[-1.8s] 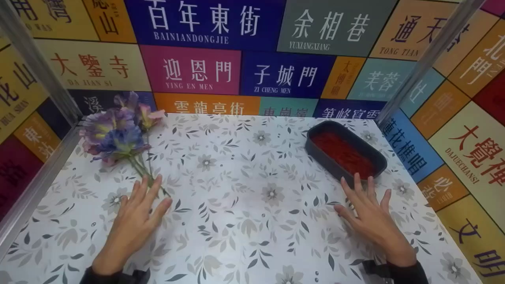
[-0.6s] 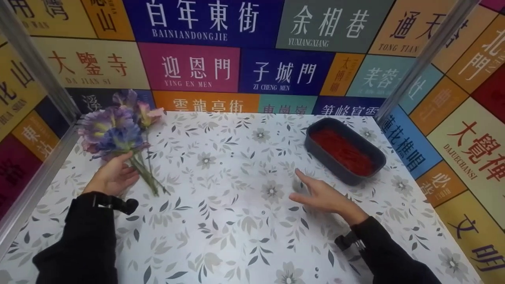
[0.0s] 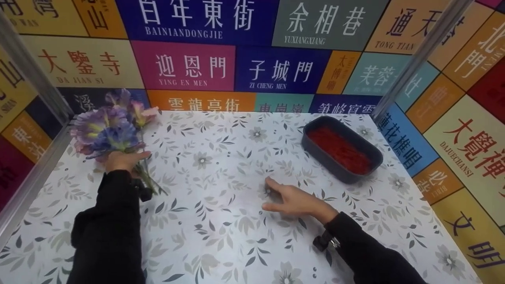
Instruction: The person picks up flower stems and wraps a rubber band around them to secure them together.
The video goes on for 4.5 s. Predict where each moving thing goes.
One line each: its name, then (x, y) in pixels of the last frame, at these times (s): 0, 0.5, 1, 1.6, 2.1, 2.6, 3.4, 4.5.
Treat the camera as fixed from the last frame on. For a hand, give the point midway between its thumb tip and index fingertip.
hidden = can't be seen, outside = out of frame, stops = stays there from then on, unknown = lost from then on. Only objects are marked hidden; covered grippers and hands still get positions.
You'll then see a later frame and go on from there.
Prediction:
bunch of pink, purple and blue flowers: (119, 138) (119, 140) (114, 146) (113, 147) (150, 156) (154, 153) (149, 153) (138, 152)
left hand: (142, 152) (153, 153) (150, 142) (167, 151) (209, 163) (220, 165) (202, 157) (189, 155)
right hand: (271, 188) (262, 189) (254, 187) (240, 179) (240, 185) (248, 192) (246, 195) (268, 176)

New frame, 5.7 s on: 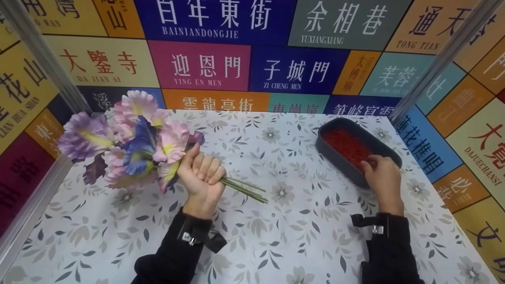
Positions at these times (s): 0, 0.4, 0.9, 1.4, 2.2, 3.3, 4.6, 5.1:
bunch of pink, purple and blue flowers: (151, 151) (150, 151) (152, 151) (152, 151) (152, 151) (153, 151) (158, 152) (163, 151)
left hand: (201, 155) (200, 154) (201, 154) (201, 154) (201, 154) (202, 155) (209, 157) (214, 159)
right hand: (371, 155) (363, 159) (361, 157) (360, 157) (368, 155) (361, 142) (285, 189) (282, 190)

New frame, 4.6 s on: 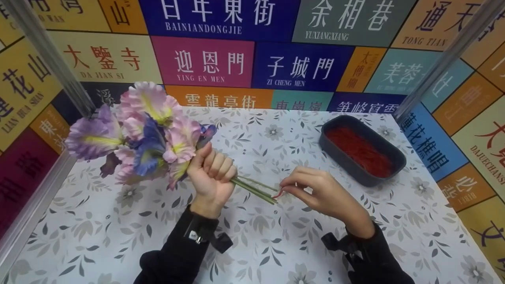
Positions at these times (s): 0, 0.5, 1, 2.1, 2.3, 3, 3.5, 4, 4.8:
bunch of pink, purple and blue flowers: (161, 148) (166, 147) (166, 148) (169, 148) (169, 147) (175, 149) stops
red rubber band: (278, 194) (279, 196) (280, 197) (280, 199) (279, 199) (273, 194) (284, 200) (284, 208) (282, 202)
left hand: (212, 154) (217, 155) (217, 156) (220, 157) (220, 156) (225, 159) stops
right hand: (288, 186) (285, 187) (286, 187) (285, 189) (284, 189) (280, 186) (295, 193) (288, 196) (288, 193)

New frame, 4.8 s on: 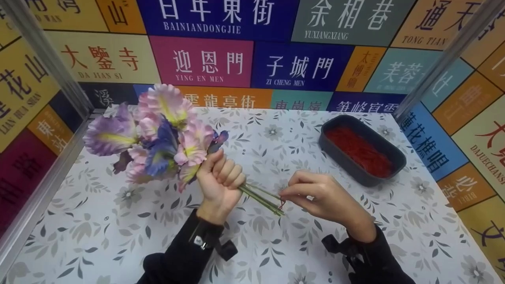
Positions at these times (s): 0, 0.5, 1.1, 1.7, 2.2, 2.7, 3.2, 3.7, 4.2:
bunch of pink, purple and blue flowers: (172, 148) (172, 149) (174, 149) (190, 151) (169, 148) (183, 148) (164, 149) (155, 150) (157, 145)
red rubber band: (282, 204) (278, 202) (269, 198) (268, 198) (265, 198) (267, 197) (247, 201) (240, 207) (254, 204)
left hand: (223, 159) (223, 159) (224, 160) (237, 166) (222, 160) (231, 164) (214, 160) (202, 156) (211, 159)
right hand: (287, 194) (282, 193) (273, 190) (273, 187) (278, 191) (269, 185) (250, 208) (240, 227) (266, 214)

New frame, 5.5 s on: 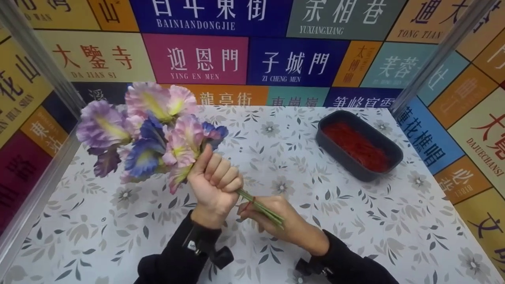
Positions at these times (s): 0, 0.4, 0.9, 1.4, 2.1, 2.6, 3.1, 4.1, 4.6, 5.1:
bunch of pink, purple and blue flowers: (163, 145) (152, 146) (148, 146) (140, 146) (147, 138) (139, 145) (136, 144) (139, 144) stops
red rubber band: (248, 204) (243, 199) (242, 204) (245, 201) (251, 199) (252, 196) (252, 195) (257, 200) (257, 203) (257, 204)
left hand: (213, 158) (201, 155) (198, 155) (200, 159) (201, 167) (198, 167) (193, 168) (190, 172) stops
right hand: (247, 210) (243, 218) (243, 225) (248, 216) (264, 197) (272, 195) (273, 197) (275, 202) (271, 202) (269, 204)

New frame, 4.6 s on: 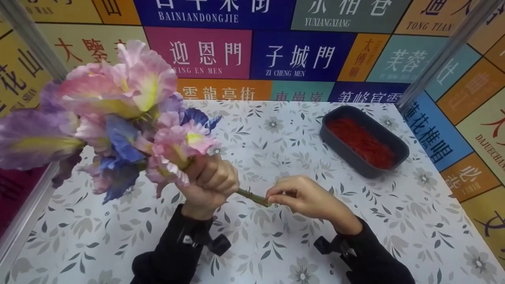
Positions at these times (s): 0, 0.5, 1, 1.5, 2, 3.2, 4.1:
bunch of pink, purple and blue flowers: (144, 138) (143, 136) (146, 135) (161, 136) (166, 139) (173, 144) (214, 104)
red rubber band: (260, 199) (260, 200) (259, 202) (264, 200) (263, 201) hidden (271, 174)
left hand: (190, 167) (191, 166) (197, 168) (216, 163) (219, 162) (223, 159) (258, 139)
right hand: (274, 198) (272, 201) (272, 196) (270, 187) (270, 189) (268, 201) (280, 185)

